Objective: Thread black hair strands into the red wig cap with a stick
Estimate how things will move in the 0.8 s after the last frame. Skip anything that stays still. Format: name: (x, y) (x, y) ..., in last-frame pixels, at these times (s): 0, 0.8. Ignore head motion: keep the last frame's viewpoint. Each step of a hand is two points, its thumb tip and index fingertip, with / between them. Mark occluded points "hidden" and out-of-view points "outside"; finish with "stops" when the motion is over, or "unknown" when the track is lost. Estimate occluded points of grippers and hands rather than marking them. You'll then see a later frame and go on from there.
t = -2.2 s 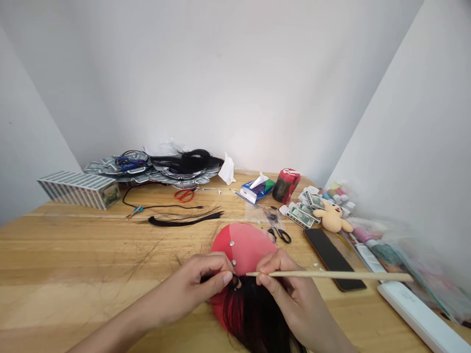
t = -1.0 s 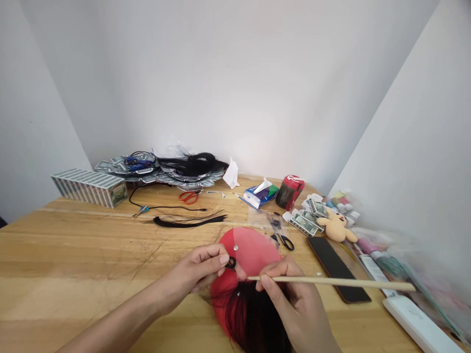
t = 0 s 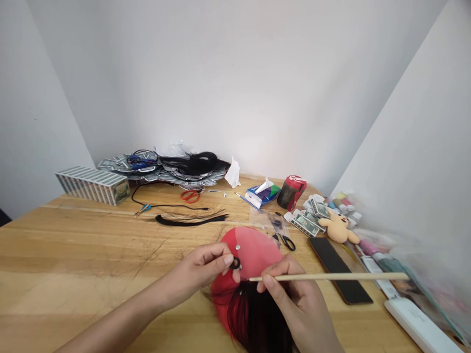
right hand: (264, 272)/(263, 286) (264, 269)/(266, 296)

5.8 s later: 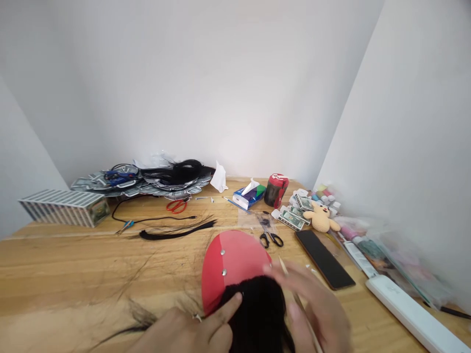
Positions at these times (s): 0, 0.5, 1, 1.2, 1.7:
long wooden stick: (300, 306) (302, 320) (283, 253) (279, 240) (223, 336)
small bunch of black hair strands: hidden hidden (133, 321) (114, 340) (41, 343)
right hand: (276, 301)/(264, 281) (260, 284)/(242, 287) unknown

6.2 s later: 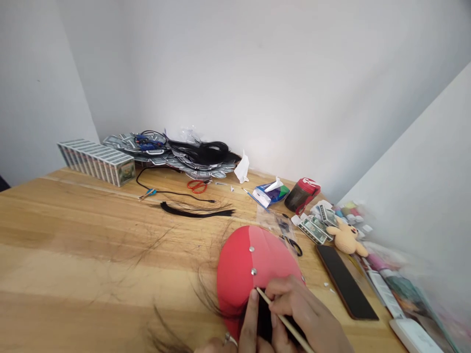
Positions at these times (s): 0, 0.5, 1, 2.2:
long wooden stick: (284, 320) (302, 323) (361, 311) (356, 293)
right hand: (285, 301)/(275, 321) (280, 299)/(276, 309) (277, 287)/(273, 297) (280, 280)/(275, 293)

